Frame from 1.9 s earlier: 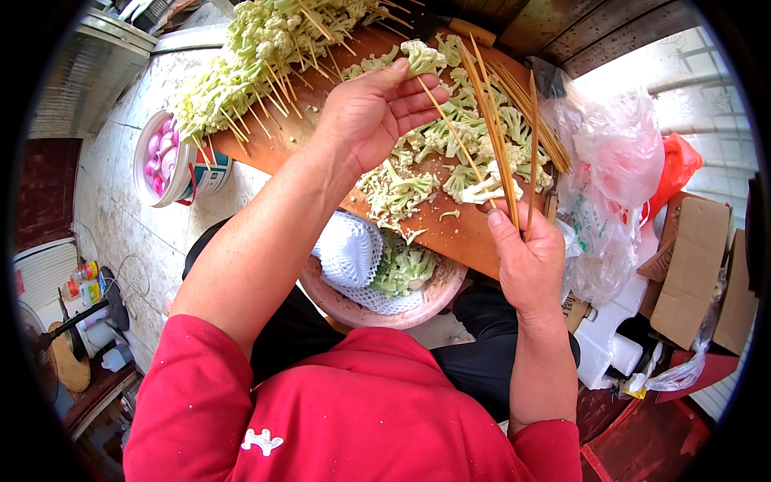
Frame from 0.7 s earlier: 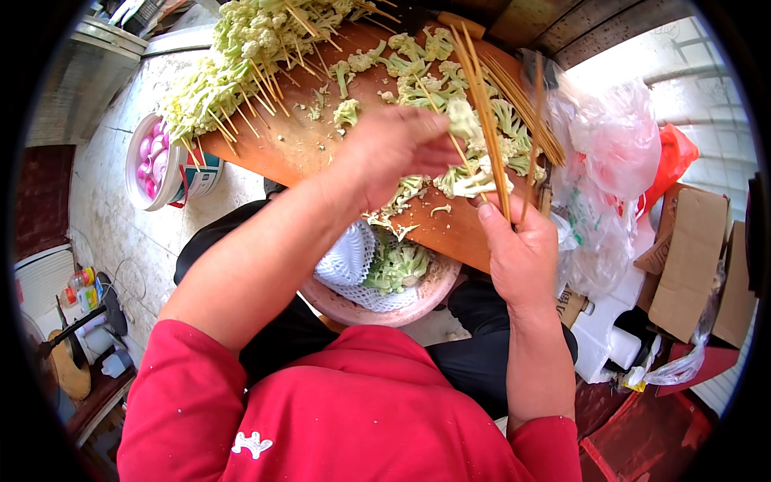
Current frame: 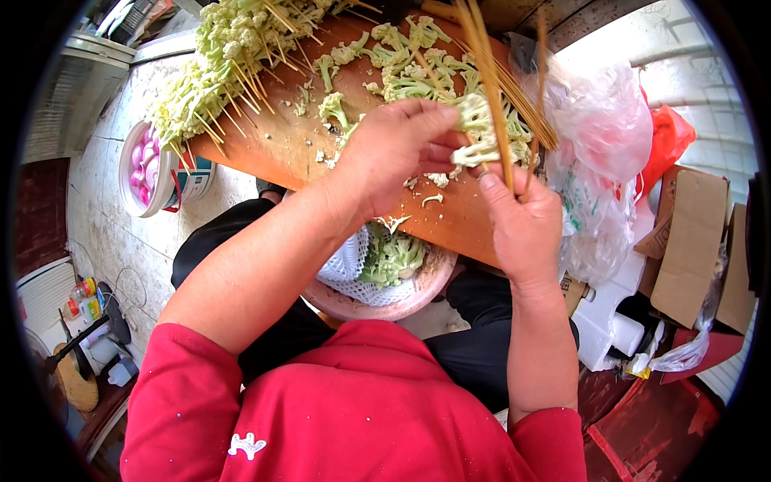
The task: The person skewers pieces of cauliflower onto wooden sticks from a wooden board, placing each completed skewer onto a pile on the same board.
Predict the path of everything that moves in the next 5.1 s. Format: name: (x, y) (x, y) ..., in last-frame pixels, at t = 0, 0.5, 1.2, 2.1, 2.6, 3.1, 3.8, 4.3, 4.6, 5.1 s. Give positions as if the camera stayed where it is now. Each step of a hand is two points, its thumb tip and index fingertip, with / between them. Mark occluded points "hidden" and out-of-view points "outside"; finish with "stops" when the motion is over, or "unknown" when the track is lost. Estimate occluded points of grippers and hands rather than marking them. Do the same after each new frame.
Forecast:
bunch of wooden skewers: (492, 96) (513, 97) (478, 115) (474, 119) (475, 120) (480, 122) (476, 121) (473, 125) (478, 126) (475, 119)
cauliflower skewer: (455, 111) (470, 104) (439, 119) (437, 121) (435, 121) (440, 127) (437, 128) (437, 134) stops
cauliflower floret: (472, 113) (484, 114) (455, 128) (455, 132) (454, 134) (460, 142) (456, 142) (456, 149) (458, 147) (456, 140)
cauliflower floret: hidden (426, 120) (404, 63) (387, 42) (386, 42) (393, 48) (402, 64) (404, 72) (408, 76) (439, 104)
left hand: (449, 109)/(452, 120) (434, 182)/(439, 167) (381, 58)/(389, 54) (371, 48)/(372, 45) (369, 46)/(362, 44) (373, 48)/(369, 46) (386, 61)/(387, 67) (389, 68)/(395, 79) (394, 76)/(397, 87) (422, 95)/(423, 109)
right hand: (488, 177)/(482, 175) (501, 178)/(492, 169) (479, 189)/(474, 189) (480, 193)/(475, 188) (480, 194)/(473, 187) (485, 200)/(477, 196) (481, 201)/(475, 196) (479, 204)/(473, 202) (482, 202)/(474, 201) (475, 191)/(469, 192)

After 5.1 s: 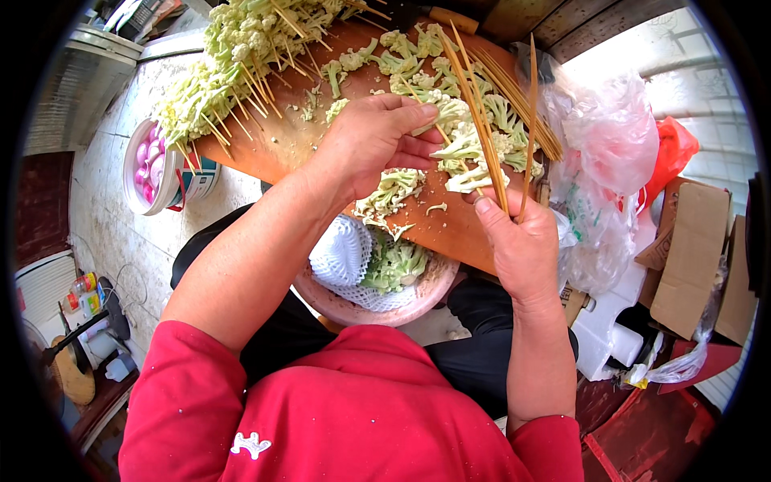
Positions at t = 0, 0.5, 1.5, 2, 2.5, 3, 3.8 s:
bunch of wooden skewers: (482, 130) (501, 121) (484, 131) (488, 132) (480, 136) (484, 128) (464, 69)
cauliflower skewer: (449, 142) (463, 129) (443, 136) (448, 139) (448, 145) (449, 138) (367, 119)
cauliflower floret: (463, 151) (477, 138) (462, 149) (466, 154) (463, 157) (463, 149) hidden
cauliflower floret: hidden hidden (394, 52) (407, 61) (422, 81) (430, 86) hidden
left hand: (431, 105)/(430, 118) (393, 178)/(394, 167) (374, 60)/(387, 65) (382, 61)/(389, 68) (392, 78)/(403, 88) (406, 86)/(411, 91) (368, 44)/(380, 36)
right hand: (480, 201)/(473, 203) (495, 197)/(488, 194) (484, 207)/(479, 198) (490, 212)/(481, 207) (486, 212)/(479, 206) (487, 206)/(479, 204) (451, 144)/(445, 142)

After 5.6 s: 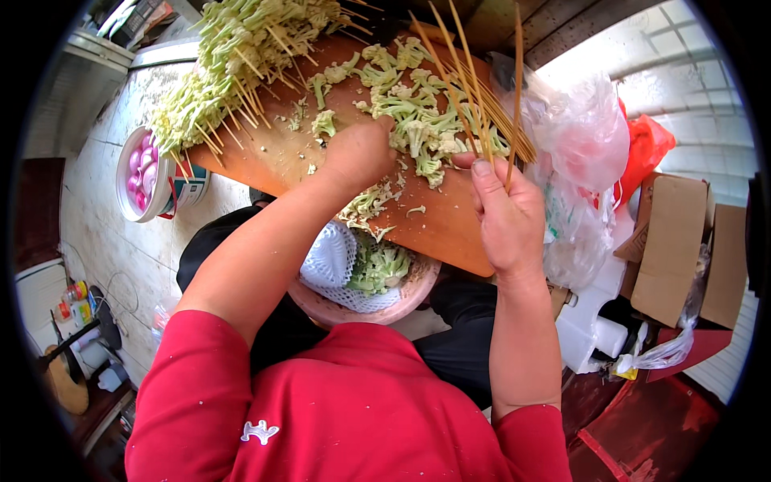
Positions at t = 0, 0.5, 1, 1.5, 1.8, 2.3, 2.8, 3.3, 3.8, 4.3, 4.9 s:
bunch of wooden skewers: (472, 94) (443, 132) (430, 126) (434, 136) (434, 118) (438, 129) (428, 133) (494, 105) (527, 117) (472, 106) (427, 105)
cauliflower skewer: hidden (418, 137) (407, 136) (402, 135) (410, 125) (411, 128) (395, 130) hidden hidden hidden hidden
cauliflower floret: hidden (370, 85) (351, 72) (411, 135) (438, 157) (432, 168) (426, 175) (464, 147) (481, 157) (455, 147) (445, 166)
cauliflower floret: hidden hidden hidden hidden hidden hidden (353, 123) (426, 141) (390, 107) (436, 156) (358, 74)
left hand: (389, 151)/(384, 129) (363, 84)/(371, 68) (343, 70)/(341, 59) (412, 134)/(396, 113) (423, 141)/(413, 124) (338, 144)/(333, 138) (359, 110)/(353, 106) (429, 156)/(412, 134) (393, 115)/(383, 105) (430, 172)/(423, 152) (353, 82)/(346, 75)
right hand: (481, 163)/(461, 165) (464, 196)/(452, 192) (458, 198)/(449, 194) (451, 195)/(443, 191) (450, 180)/(446, 180) (452, 183)/(450, 186) (444, 190)/(444, 198) (455, 161)/(455, 151) (493, 152)/(495, 145) (444, 165)/(442, 159) (453, 180)/(448, 175)

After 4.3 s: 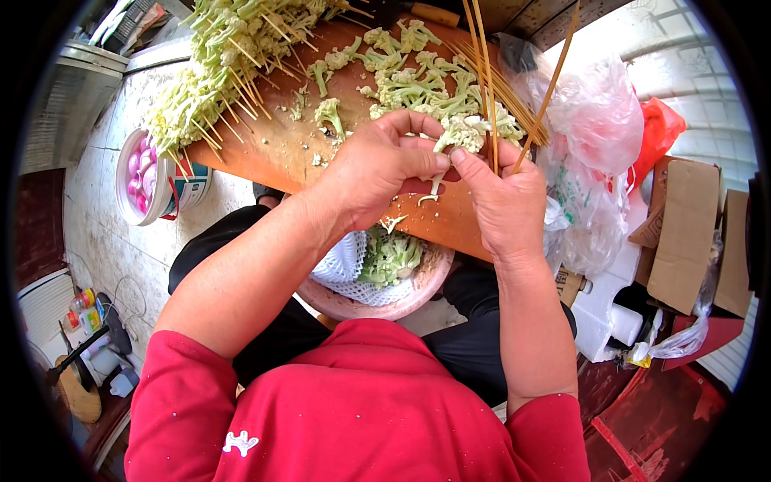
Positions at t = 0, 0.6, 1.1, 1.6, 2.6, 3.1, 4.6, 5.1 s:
bunch of wooden skewers: (489, 87) (440, 86) (422, 116) (430, 120) (455, 117) (442, 104) (492, 86) (499, 94)
cauliflower skewer: hidden hidden (413, 120) (406, 117) (418, 134) (411, 123) (451, 101) (456, 104)
cauliflower floret: (472, 130) (462, 151) (450, 164) (448, 162) (456, 175) (446, 163) (472, 143) (477, 147)
cauliflower floret: (452, 140) (364, 56) (350, 43) (355, 55) (377, 87) (422, 123) (460, 117) (468, 122)
left hand: (447, 157)/(438, 136) (359, 64)/(351, 58) (339, 50)/(343, 43) (349, 63)/(339, 58) (369, 91)/(363, 86) (420, 134)/(414, 133) (369, 108)/(368, 105) (352, 109)/(354, 106)
right hand: (461, 149)/(459, 143) (472, 165)/(465, 160) (460, 184)/(460, 172) (465, 183)/(467, 180) (477, 194)/(475, 186) (465, 181)/(462, 170) (493, 159)/(490, 151) (494, 167)/(492, 156)

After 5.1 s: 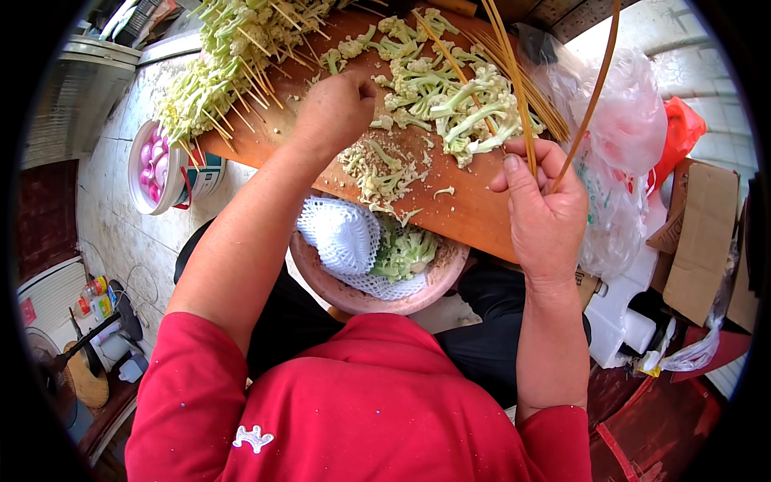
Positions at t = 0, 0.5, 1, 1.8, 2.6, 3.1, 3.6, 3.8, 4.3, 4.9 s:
bunch of wooden skewers: (517, 84) (525, 86) (488, 103) (484, 97) (485, 101) (480, 101) (551, 84) (551, 90) (516, 97) (537, 94)
cauliflower skewer: (472, 94) (482, 96) (455, 126) (449, 119) (453, 122) (449, 120) (506, 93) (506, 96) (478, 115) (495, 108)
cauliflower floret: (494, 140) (498, 145) (477, 162) (478, 162) (484, 168) (471, 160) (526, 144) (524, 147) (501, 161) (516, 157)
cauliflower floret: (484, 113) (492, 116) (467, 134) (466, 136) (471, 142) (459, 132) (517, 115) (516, 120) (491, 134) (507, 129)
cauliflower floret: hidden hidden (397, 82) (388, 32) (400, 45) (446, 97) (505, 71) (507, 71) (474, 87) (493, 80)
cauliflower floret: hidden hidden hidden hidden hidden hidden hidden (434, 103) (415, 68) hidden
left hand: (365, 100)/(368, 97) (401, 126)/(384, 118) (395, 80)/(396, 79) (369, 48)/(367, 37) (376, 53)/(373, 44) (425, 94)/(419, 86) (434, 106)/(426, 86) (433, 117)/(422, 95) (409, 67)/(404, 52) (432, 131)/(439, 117)
right hand: (511, 161)/(510, 150) (518, 165)/(518, 154) (501, 178)/(498, 166) (501, 180)/(498, 168) (505, 185)/(503, 173) (491, 176)/(489, 166) (542, 167)/(540, 156) (541, 170)/(539, 159) (521, 177)/(521, 167) (536, 177)/(535, 166)

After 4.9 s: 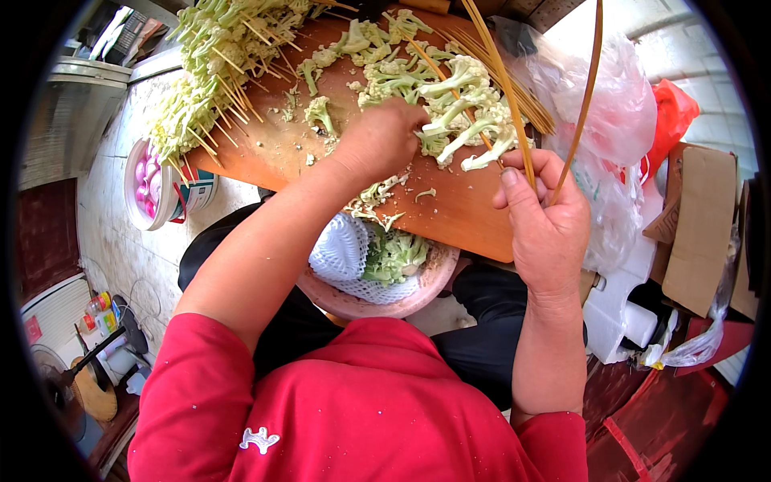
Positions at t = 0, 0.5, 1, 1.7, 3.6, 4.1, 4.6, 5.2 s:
bunch of wooden skewers: (506, 87) (495, 92) (466, 95) (465, 105) (461, 91) (459, 90) (463, 84) (448, 88)
cauliflower skewer: (463, 106) (458, 115) (428, 116) (434, 127) (416, 107) (417, 109) (416, 105) (412, 114)
cauliflower floret: (488, 154) (483, 160) (464, 165) (464, 173) (447, 160) (447, 161) (448, 155) (441, 162)
cauliflower floret: (476, 127) (471, 132) (449, 140) (451, 147) (435, 137) stops
cauliflower floret: (458, 77) (449, 83) (425, 97) (430, 105) (415, 83) (417, 84) (415, 80) (407, 85)
cauliflower floret: hidden (414, 116) (366, 44) (383, 58) (383, 62) (383, 62) (385, 59) (376, 66)
left hand: (409, 134)/(415, 119) (414, 99)/(417, 107) (348, 48)/(360, 54) (366, 62)/(376, 72) (382, 76)/(371, 69) (385, 83)/(374, 75) (423, 123)/(417, 91) (438, 157)/(419, 103)
right hand: (510, 174)/(509, 162) (506, 179)/(504, 167) (487, 181)/(484, 169) (483, 187)/(484, 180) (463, 181)/(464, 170) (463, 181)/(465, 170) (465, 175)/(468, 164) (455, 181)/(459, 170)

